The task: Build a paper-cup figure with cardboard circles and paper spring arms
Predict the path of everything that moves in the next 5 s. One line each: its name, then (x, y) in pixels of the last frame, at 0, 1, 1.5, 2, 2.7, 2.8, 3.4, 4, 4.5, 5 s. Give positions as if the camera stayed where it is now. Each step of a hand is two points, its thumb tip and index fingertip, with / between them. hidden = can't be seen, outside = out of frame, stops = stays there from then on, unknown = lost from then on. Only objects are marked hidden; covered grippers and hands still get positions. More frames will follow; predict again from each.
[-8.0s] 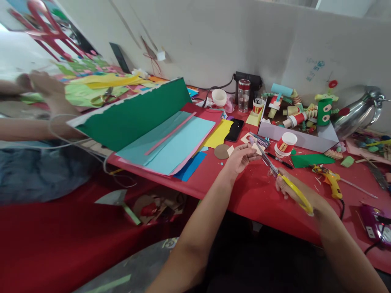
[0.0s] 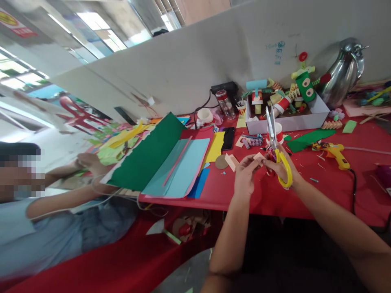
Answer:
yellow and red handled scissors: (276, 150) (264, 160) (265, 161) (269, 153) (279, 148) (275, 148) (264, 161) (263, 161) (268, 158) (264, 178)
small peach paper cutout: (258, 158) (240, 140) (242, 140) (242, 141) (260, 156) (254, 151) (238, 139) (237, 140) (237, 141) (254, 152)
left hand: (262, 158)/(258, 159) (241, 136)/(239, 143) (243, 136)/(241, 142) (244, 138)/(243, 142) (262, 157)/(258, 159) (257, 151)/(253, 155) (242, 137)/(238, 142) (242, 137)/(239, 142) (240, 140)/(238, 143) (258, 152)/(255, 155)
right hand: (259, 159)/(268, 151) (257, 166)/(256, 165) (257, 164)/(255, 164) (262, 154)/(263, 158) (261, 155)/(268, 147) (261, 155)/(266, 149) (259, 167)/(258, 164) (257, 165)/(259, 166) (259, 164)/(264, 162) (267, 184)/(263, 176)

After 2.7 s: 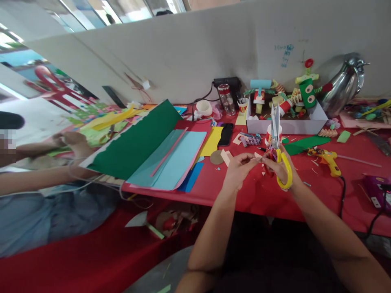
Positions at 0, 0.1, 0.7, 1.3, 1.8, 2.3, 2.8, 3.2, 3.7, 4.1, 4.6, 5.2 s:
yellow and red handled scissors: (278, 151) (274, 150) (262, 161) (261, 161) (265, 159) (258, 179) (267, 176) (278, 165) (280, 171) (289, 165) (289, 166) (285, 170)
small peach paper cutout: (258, 156) (253, 151) (240, 137) (238, 137) (237, 139) (252, 151) (247, 155) (240, 151) (243, 151) (238, 155) stops
left hand: (260, 158)/(256, 159) (256, 151)/(251, 154) (244, 135)/(238, 140) (243, 135)/(239, 140) (240, 138)/(238, 141) (257, 152)/(253, 155) (250, 155)/(247, 158) (243, 150)/(239, 153) (244, 153)/(242, 159) (251, 159)/(254, 152) (277, 187)/(278, 176) (274, 185)/(280, 180)
right hand: (260, 155)/(267, 148) (260, 155)/(265, 150) (257, 167)/(255, 164) (256, 165)/(256, 166) (256, 164)/(261, 163) (261, 185)/(257, 176) (272, 181)/(267, 170) (276, 173)/(275, 160) (283, 179)/(281, 165) (291, 174)/(290, 162) (291, 174)/(289, 160) (287, 176)/(285, 162)

